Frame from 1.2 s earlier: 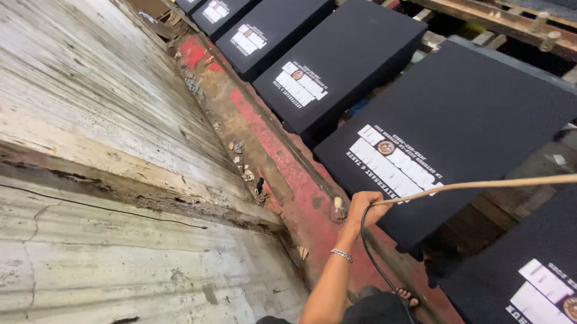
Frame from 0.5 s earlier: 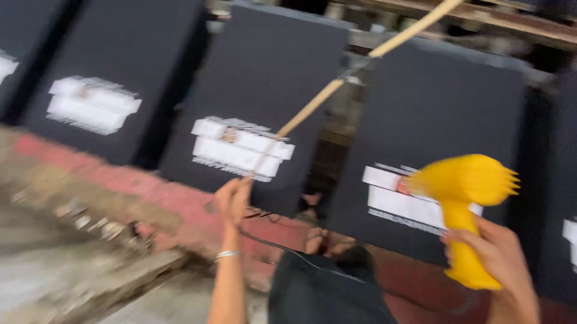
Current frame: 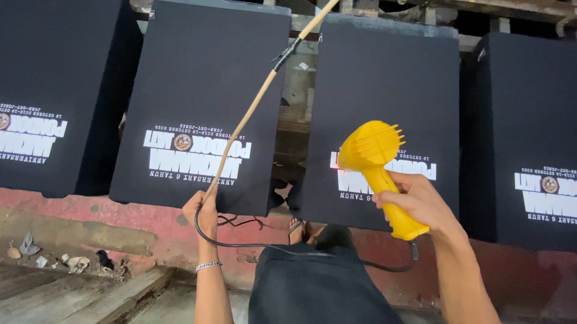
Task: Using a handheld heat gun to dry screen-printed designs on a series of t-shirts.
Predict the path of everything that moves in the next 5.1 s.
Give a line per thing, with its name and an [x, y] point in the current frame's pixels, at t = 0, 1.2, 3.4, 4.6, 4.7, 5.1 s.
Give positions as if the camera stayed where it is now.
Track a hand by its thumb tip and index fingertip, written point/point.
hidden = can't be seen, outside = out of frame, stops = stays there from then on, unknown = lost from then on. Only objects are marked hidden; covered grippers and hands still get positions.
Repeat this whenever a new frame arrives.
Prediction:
yellow heat gun: [379, 171] [370, 148] hidden [370, 163] [387, 166] [378, 171]
beige and black power cord: [225, 155] [220, 157] [210, 167] [224, 157] stops
left hand: [214, 187]/[211, 207] [210, 186]/[216, 207] [199, 198]/[206, 192] [216, 182]/[217, 204] stops
right hand: [369, 196]/[372, 188] [365, 176]/[365, 170] unknown

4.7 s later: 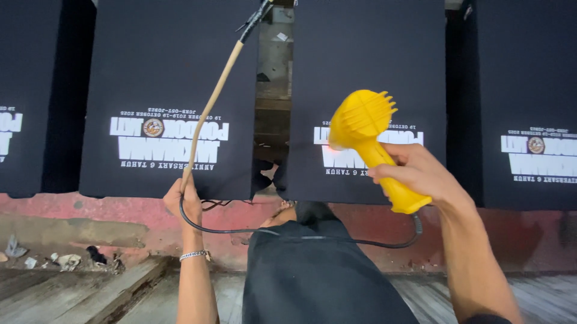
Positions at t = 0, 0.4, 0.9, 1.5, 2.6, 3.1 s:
yellow heat gun: [371, 144] [362, 151] [360, 155] [369, 172] [396, 174] [406, 156]
right hand: [369, 174]/[368, 168] [363, 180]/[362, 173] [363, 187]/[361, 176] [370, 202]/[366, 190] [393, 204]/[389, 195] [400, 185]/[398, 182]

